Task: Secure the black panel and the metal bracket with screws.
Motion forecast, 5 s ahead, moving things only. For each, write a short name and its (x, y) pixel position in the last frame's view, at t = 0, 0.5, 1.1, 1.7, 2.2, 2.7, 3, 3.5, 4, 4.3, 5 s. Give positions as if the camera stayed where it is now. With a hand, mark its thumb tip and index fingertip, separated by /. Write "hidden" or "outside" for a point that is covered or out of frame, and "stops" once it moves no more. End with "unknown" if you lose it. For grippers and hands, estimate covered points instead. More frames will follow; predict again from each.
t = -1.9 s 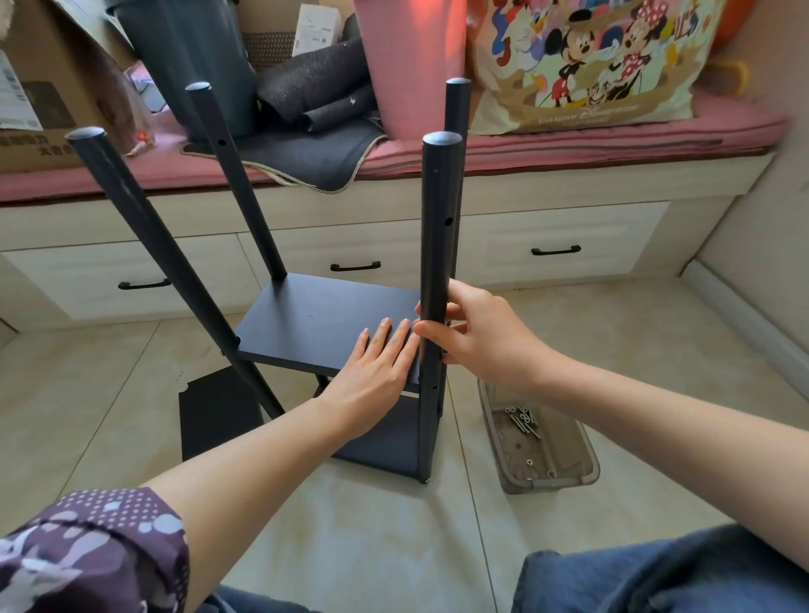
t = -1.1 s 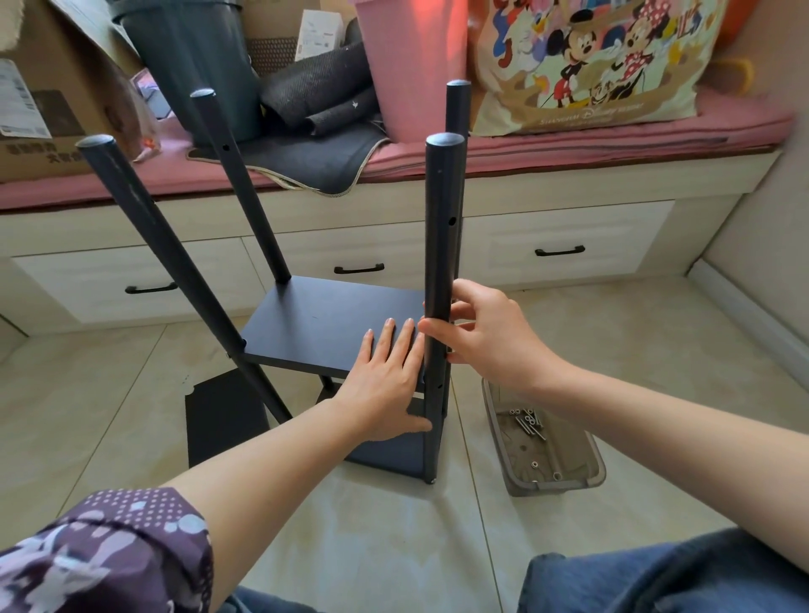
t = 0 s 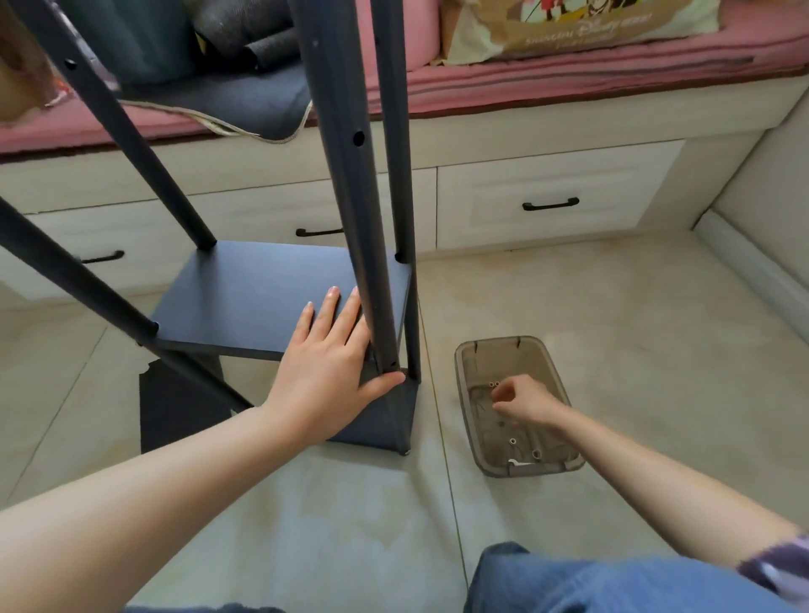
black metal shelf rack: (281, 298) (288, 301) (289, 301) (270, 302) (270, 300) (270, 301) (273, 300) (276, 298) (274, 295) (272, 295) (260, 297)
silver screw: hidden hidden hidden (478, 384) (422, 378) (414, 375) (411, 377) (400, 369) (388, 362) stops
left hand: (402, 369)/(377, 288) (402, 373)/(375, 304) (401, 372)/(377, 301) (402, 373)/(375, 297) (394, 376)/(374, 293) (360, 358)/(375, 292) (358, 355)/(373, 290) (357, 351)/(371, 286) (348, 354)/(366, 282) (345, 357)/(364, 284) (349, 362)/(358, 288)
right hand: (495, 406)/(493, 398) (502, 400)/(501, 394) (480, 414)/(468, 392) (473, 396)/(483, 389) (429, 391)/(432, 378) (404, 394)/(426, 374) (397, 395)/(425, 376) (384, 387)/(412, 371) (376, 371)/(397, 358) (374, 376)/(392, 346) (374, 376)/(364, 328)

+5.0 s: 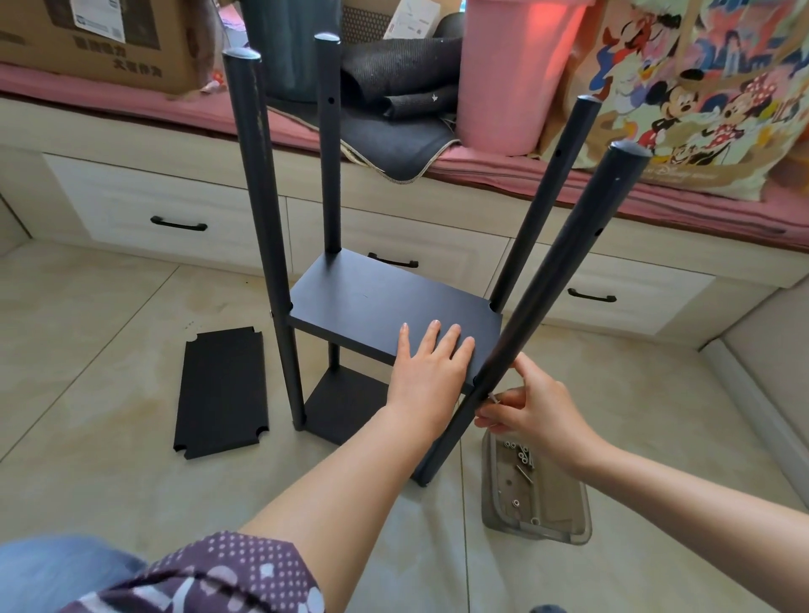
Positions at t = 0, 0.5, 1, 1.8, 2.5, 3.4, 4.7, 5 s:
silver screw: (493, 399) (493, 399) (492, 399) (499, 402) (496, 397) (507, 411) stops
left hand: (443, 388)/(470, 327) (455, 387)/(444, 390) (468, 380)/(473, 379) stops
right hand: (478, 407)/(484, 364) (490, 396)/(480, 368) (485, 410)/(482, 360) (497, 418)/(492, 369) (495, 408)/(490, 369) (502, 427)/(501, 406) (502, 423)/(489, 379) (507, 420)/(486, 391)

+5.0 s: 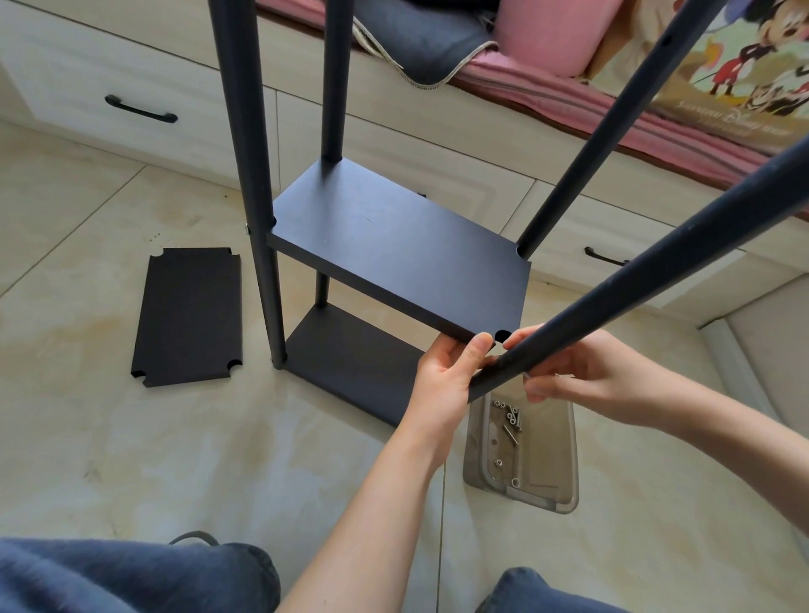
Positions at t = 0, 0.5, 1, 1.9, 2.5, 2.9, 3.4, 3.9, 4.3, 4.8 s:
black metal shelf rack: (398, 246) (400, 247) (400, 246) (401, 244) (410, 250) (411, 252) (411, 253) (413, 254) (417, 256) (417, 259)
silver screw: (526, 377) (523, 377) (525, 379) (525, 370) (546, 374) (552, 377) (552, 376) (547, 372) (542, 369) (524, 353)
left hand: (488, 332)/(494, 333) (489, 330)/(495, 333) (488, 328)/(496, 331) (488, 322)/(494, 320) (505, 330)/(514, 333) (508, 332)/(516, 335) (510, 332)/(519, 337) (512, 335)/(514, 333) (508, 342)/(515, 335) (508, 347)/(518, 349)
right hand: (526, 387)/(506, 351) (516, 394)/(530, 394) (516, 398)/(510, 366) (522, 377)/(519, 384) (547, 382)/(539, 385) (544, 389)/(554, 384) (541, 382)/(557, 357) (536, 380)/(548, 334) (525, 377)/(535, 330) (528, 386)/(531, 355)

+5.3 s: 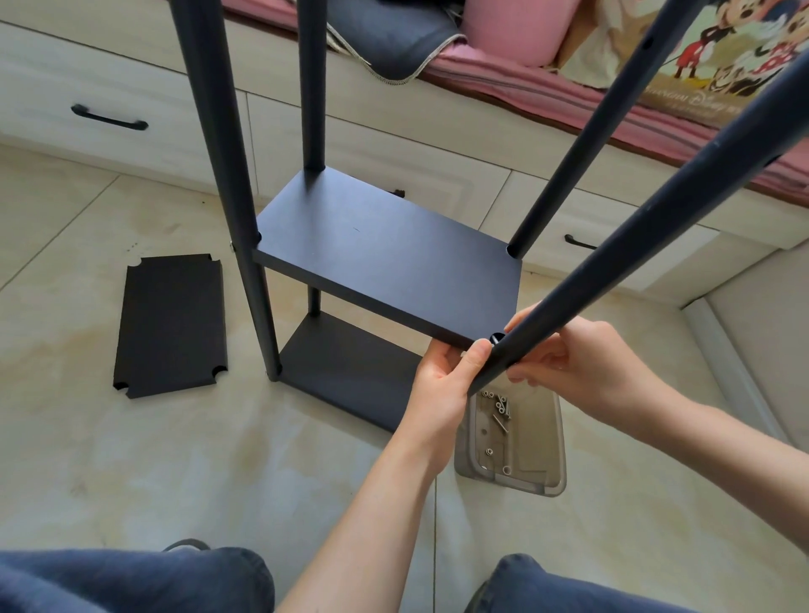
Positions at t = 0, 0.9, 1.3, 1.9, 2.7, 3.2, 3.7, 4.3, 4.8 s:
left hand: (485, 340)/(488, 327) (490, 336)/(495, 328) (483, 336)/(494, 338) (483, 338)/(492, 336) (479, 336)/(491, 335) (474, 339)/(484, 339) (475, 332)/(487, 336) (474, 326)/(482, 324) (480, 332)/(490, 335)
right hand: (512, 376)/(507, 341) (508, 369)/(503, 347) (505, 369)/(503, 335) (504, 370)/(502, 343) (502, 373)/(497, 346) (500, 371)/(496, 345) (502, 371)/(499, 344) (500, 364)/(498, 336) (504, 364)/(501, 337)

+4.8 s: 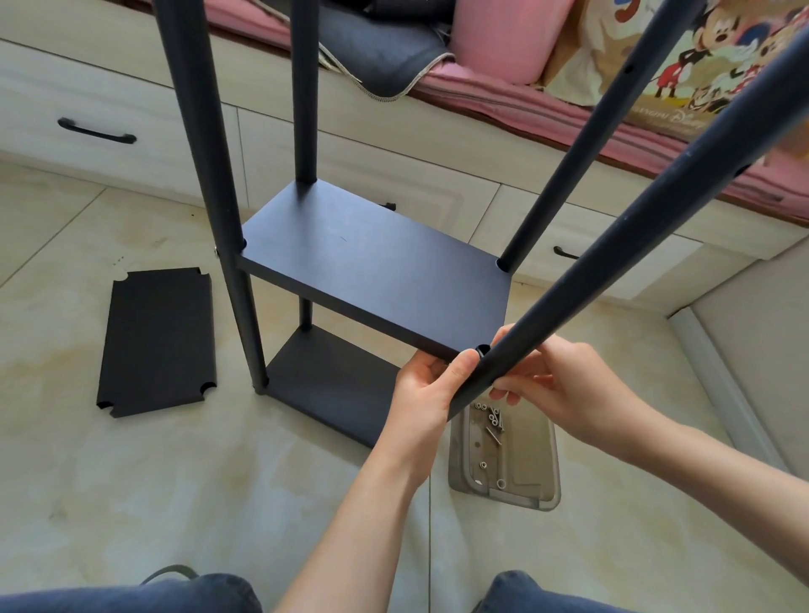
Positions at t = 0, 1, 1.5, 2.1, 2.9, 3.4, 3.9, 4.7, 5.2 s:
black metal shelf rack: (374, 267) (372, 267) (367, 263) (360, 264) (362, 259) (365, 263) (393, 264) (423, 278) (408, 279)
left hand: (473, 348)/(483, 351) (454, 348)/(464, 347) (470, 387)/(464, 302) (468, 388)/(468, 301) (471, 383)/(511, 290) (469, 382)/(473, 301) (478, 381)/(472, 303) (478, 378)/(487, 306) (483, 374)/(480, 299)
right hand: (497, 380)/(494, 353) (480, 380)/(465, 326) (473, 388)/(462, 348) (483, 329)/(477, 332) (459, 336)/(442, 335) (475, 350)/(458, 352) (515, 405)/(504, 406) (489, 462)/(488, 455) (489, 421)/(489, 424)

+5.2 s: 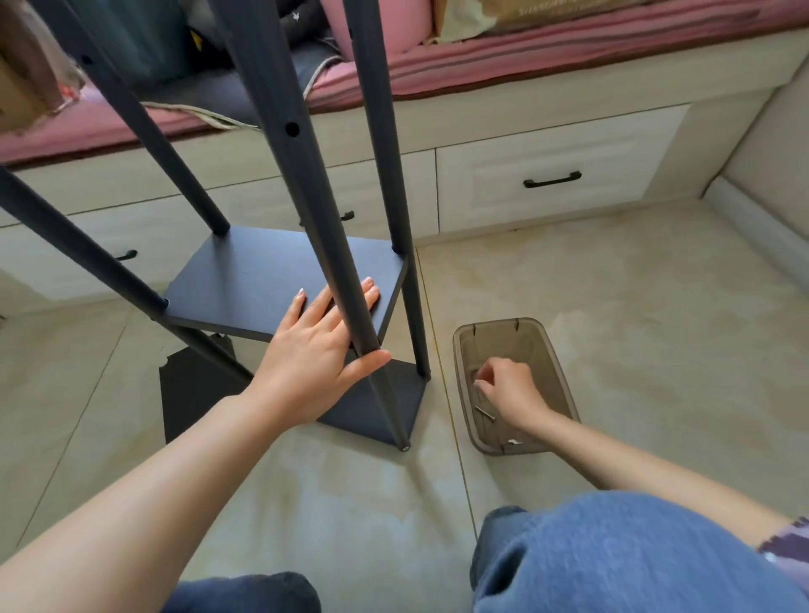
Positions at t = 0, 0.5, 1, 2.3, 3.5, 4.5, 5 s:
black metal shelf rack: (284, 288) (280, 285) (244, 280) outside outside outside outside
left hand: (387, 345)/(374, 277) (392, 346)/(377, 276) (355, 303)/(336, 247) outside outside outside/(15, 572) outside/(18, 579)
right hand: (479, 380)/(482, 382) (393, 341)/(386, 352) (372, 310)/(363, 321) (26, 429)/(38, 440) outside/(12, 557) outside outside

